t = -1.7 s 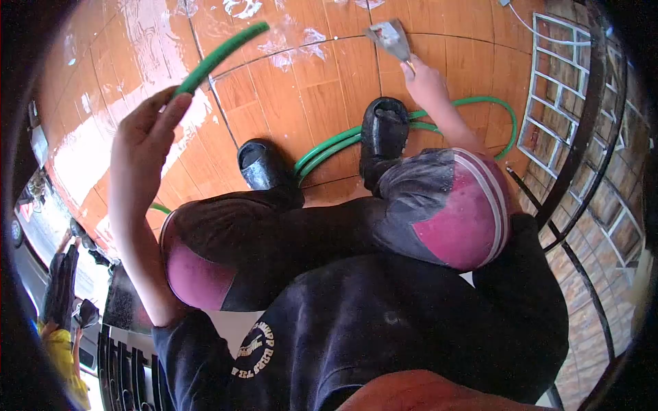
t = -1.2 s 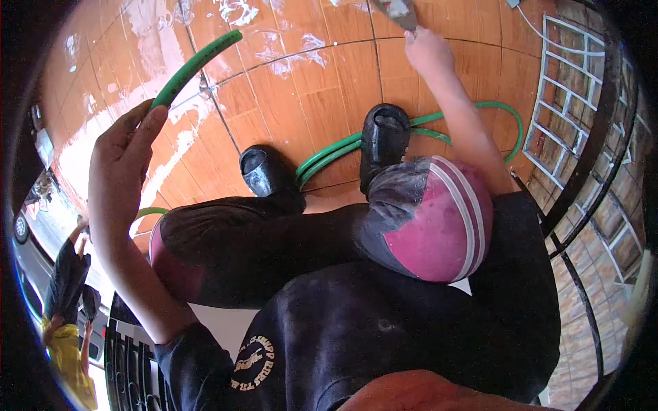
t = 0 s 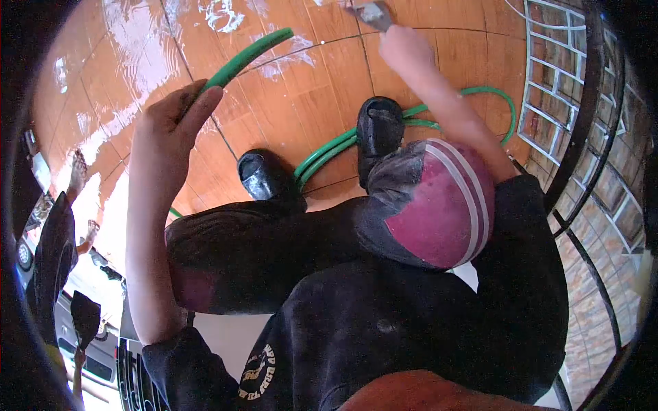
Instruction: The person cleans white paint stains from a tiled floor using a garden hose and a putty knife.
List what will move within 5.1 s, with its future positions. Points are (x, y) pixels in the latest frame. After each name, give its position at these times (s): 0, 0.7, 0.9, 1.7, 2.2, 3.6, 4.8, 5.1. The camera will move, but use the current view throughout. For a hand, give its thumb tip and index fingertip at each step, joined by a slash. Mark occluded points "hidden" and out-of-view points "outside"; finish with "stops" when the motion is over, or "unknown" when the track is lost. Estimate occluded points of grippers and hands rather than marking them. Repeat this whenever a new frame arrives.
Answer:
green garden hose: (234, 65) (234, 50) (235, 47) (216, 54) (211, 70) (215, 68) (189, 63) (176, 67)
metal putty knife: (376, 17) (386, 21) (385, 13) outside (380, 18) (376, 18) (339, 0) (336, 0)
left hand: (214, 95)/(204, 96) (211, 79)/(202, 83) (212, 75)/(205, 77) (192, 90)/(186, 89) (190, 103)/(184, 101) (188, 106)/(184, 101) (162, 107)/(160, 99) (155, 114)/(154, 107)
right hand: (389, 35)/(395, 37) (394, 37)/(399, 39) (393, 33)/(398, 37) (386, 18)/(394, 23) (389, 36)/(396, 40) (383, 37)/(391, 40) (354, 21)/(364, 26) (351, 22)/(362, 22)

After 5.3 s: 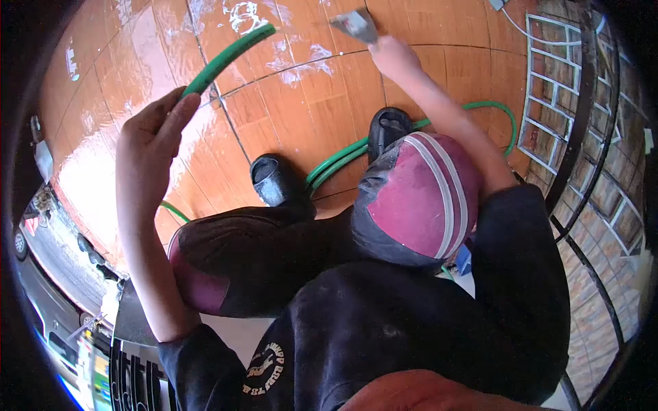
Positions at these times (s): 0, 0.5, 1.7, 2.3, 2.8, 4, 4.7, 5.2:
green garden hose: (217, 65) (209, 62) (209, 69) (203, 71) (195, 65) (151, 54) (167, 57) outside
metal putty knife: (360, 28) (346, 6) (367, 20) (348, 13) outside outside outside outside
left hand: (194, 99)/(187, 97) (183, 102)/(179, 99) (185, 108)/(180, 105) (180, 108)/(174, 103) (170, 101)/(169, 99) (129, 94)/(139, 94) (139, 103)/(147, 100) (183, 4)/(178, 9)
right hand: (369, 42)/(378, 45) (361, 24)/(372, 27) (382, 37)/(388, 37) (364, 26)/(368, 25) outside outside outside outside

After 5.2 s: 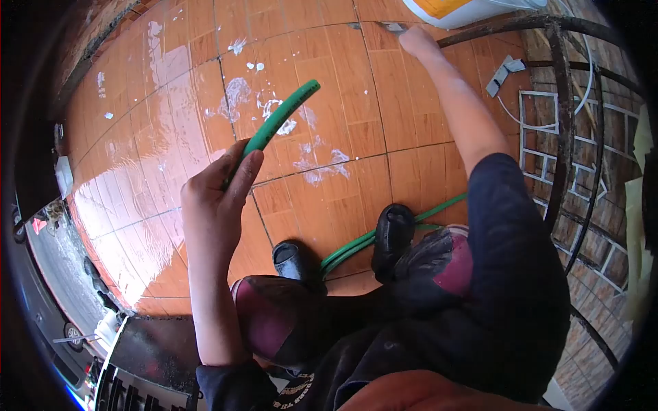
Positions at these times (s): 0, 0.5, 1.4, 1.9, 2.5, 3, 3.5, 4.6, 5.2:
green garden hose: (271, 123) (209, 138) (159, 303) (156, 305) (154, 307) (256, 313) (249, 313) (251, 306) (273, 301)
metal putty knife: (395, 28) (327, 59) (291, 160) (271, 130) (272, 145) (271, 129) (274, 140) (298, 180) (323, 216)
left hand: (254, 158)/(243, 147) (201, 167)/(193, 164) (172, 222)/(174, 214) (174, 230)/(170, 209) (166, 226)/(162, 206) (159, 229)/(163, 221) (158, 232)/(161, 221) (152, 223)/(154, 216) (171, 218)/(168, 206)
right hand: (404, 36)/(411, 38) (338, 77)/(346, 77) (298, 174)/(306, 172) (282, 150)/(291, 147) (283, 152)/(288, 147) (286, 145)/(291, 137) (286, 151)/(291, 149) (305, 191)/(315, 190) (328, 230)/(334, 236)

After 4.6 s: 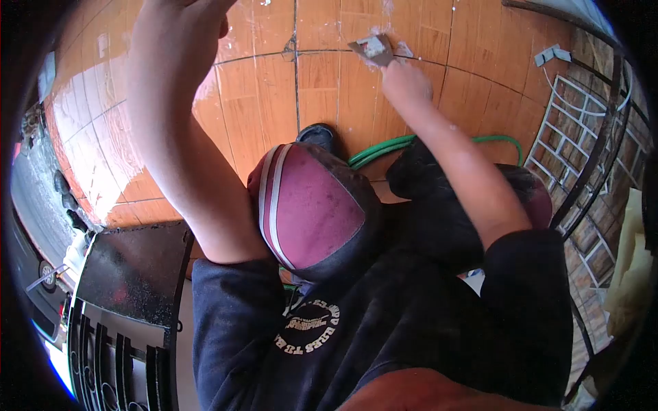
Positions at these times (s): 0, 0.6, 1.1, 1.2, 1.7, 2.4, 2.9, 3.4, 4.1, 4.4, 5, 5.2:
green garden hose: (375, 151) (385, 157) (396, 160) (397, 161) (353, 62) (367, 60) (375, 61) (380, 58) (382, 57) (372, 51) (353, 53) (357, 59)
metal putty knife: (376, 50) (384, 99) (384, 75) (383, 76) (378, 97) (404, 89) (419, 81) (417, 79) (411, 62) (401, 74) (395, 92) (399, 87)
left hand: outside outside outside outside (337, 63)/(320, 59) (352, 68)/(330, 60) (360, 67)/(337, 61) (359, 62)/(338, 58) (362, 64)/(339, 59) (353, 57)/(329, 54) (346, 62)/(322, 51) (352, 67)/(326, 54)
right hand: (383, 62)/(390, 67) (388, 115)/(388, 125) (381, 93)/(380, 109) (379, 96)/(379, 113) (374, 105)/(374, 121) (403, 98)/(402, 117) (417, 92)/(418, 112) (418, 89)/(417, 111) (411, 74)/(410, 97) (402, 80)/(402, 104) (395, 100)/(390, 123) (398, 93)/(392, 114)

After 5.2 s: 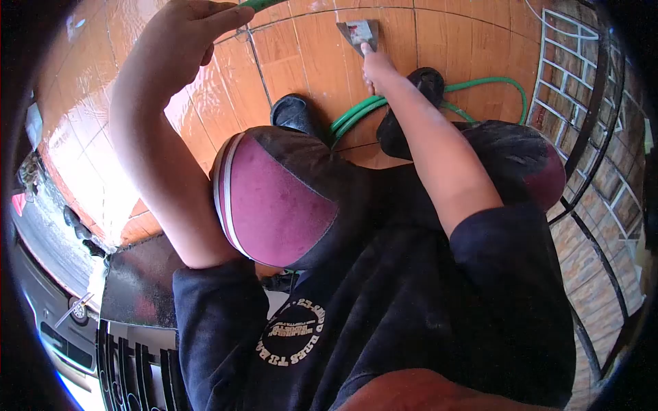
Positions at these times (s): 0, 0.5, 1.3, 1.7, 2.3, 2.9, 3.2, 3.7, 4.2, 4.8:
green garden hose: (261, 3) (358, 113) (355, 120) (232, 13) (244, 2) outside outside outside outside outside
metal putty knife: (361, 36) (362, 27) (355, 26) (336, 25) (327, 10) outside (360, 0) (373, 1) outside outside
left hand: (248, 10)/(234, 13) (244, 10)/(233, 9) (238, 18)/(223, 17) (226, 23)/(213, 23) (220, 15)/(211, 22) (227, 10)/(218, 17) (236, 3)/(222, 13) (234, 4)/(220, 13) (215, 11)/(206, 16) (205, 4)/(198, 13)
right hand: (362, 42)/(361, 67) (364, 36)/(371, 61) (355, 34)/(360, 57) (339, 29)/(343, 52) (329, 18)/(330, 41) (362, 11)/(368, 35) (363, 11)/(373, 32) (372, 10)/(377, 33) outside/(359, 7) outside

